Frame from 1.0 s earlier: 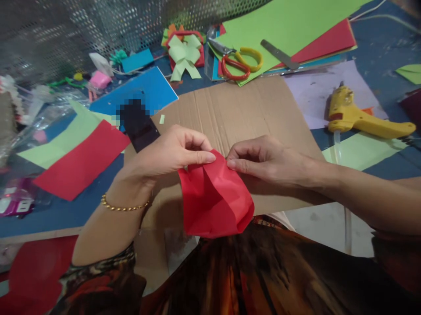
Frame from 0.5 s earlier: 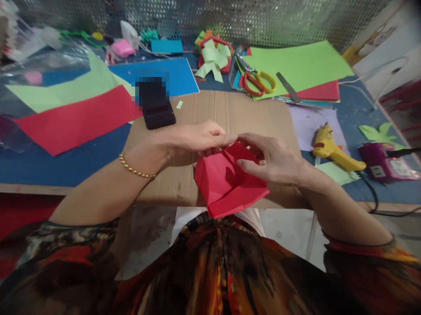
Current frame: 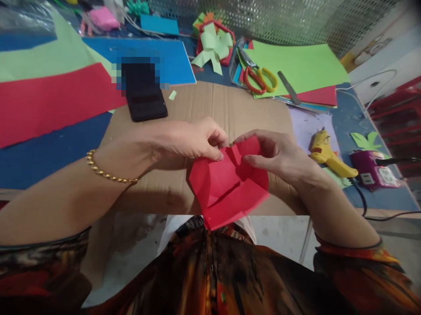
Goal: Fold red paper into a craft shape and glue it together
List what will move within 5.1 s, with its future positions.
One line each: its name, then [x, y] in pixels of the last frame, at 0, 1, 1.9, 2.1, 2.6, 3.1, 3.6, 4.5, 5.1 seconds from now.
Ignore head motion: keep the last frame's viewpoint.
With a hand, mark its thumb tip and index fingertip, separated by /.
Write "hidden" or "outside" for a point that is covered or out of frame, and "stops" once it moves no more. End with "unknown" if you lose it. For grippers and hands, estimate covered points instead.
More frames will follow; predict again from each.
creased red paper craft: [228, 184] [226, 181] [226, 182] [225, 185] [227, 181] [228, 189] [227, 179] [220, 173] [219, 176]
left hand: [220, 165]/[219, 163] [223, 161]/[215, 164] [223, 160]/[217, 163] [228, 161]/[225, 166] [227, 158]/[220, 164] [221, 158]/[228, 163] [219, 153]/[222, 155] [222, 146]/[213, 152] [221, 156]/[219, 156]
right hand: [240, 161]/[237, 150] [237, 152]/[237, 158] [240, 148]/[243, 158] [236, 152]/[240, 159] [233, 155]/[239, 156] [242, 155]/[237, 172] [241, 156]/[246, 154] [241, 137]/[258, 157] [238, 139]/[260, 158]

